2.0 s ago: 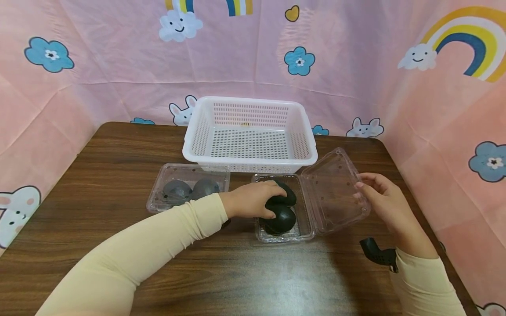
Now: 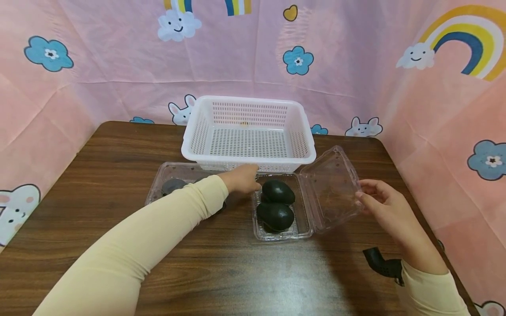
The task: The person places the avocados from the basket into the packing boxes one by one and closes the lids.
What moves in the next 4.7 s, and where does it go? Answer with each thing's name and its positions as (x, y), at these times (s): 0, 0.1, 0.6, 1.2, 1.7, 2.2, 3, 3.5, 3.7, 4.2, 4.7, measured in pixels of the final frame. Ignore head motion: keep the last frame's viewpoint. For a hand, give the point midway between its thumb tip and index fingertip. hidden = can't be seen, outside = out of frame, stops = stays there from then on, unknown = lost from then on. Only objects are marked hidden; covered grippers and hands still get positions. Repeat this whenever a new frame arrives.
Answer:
left hand: (252, 176) (253, 177) (253, 181) (253, 183) (249, 189) (247, 192) (249, 196) (251, 200) (253, 202) (255, 203) (258, 205)
right hand: (349, 187) (349, 187) (350, 189) (348, 190) (341, 191) (333, 190) (326, 192) (322, 194) (319, 197) (317, 202) (317, 208)

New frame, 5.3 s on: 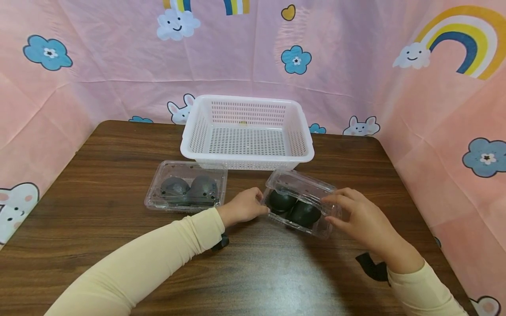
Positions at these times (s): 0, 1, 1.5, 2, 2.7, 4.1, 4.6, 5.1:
right hand: (315, 210) (317, 214) (316, 217) (317, 217) (326, 211) stops

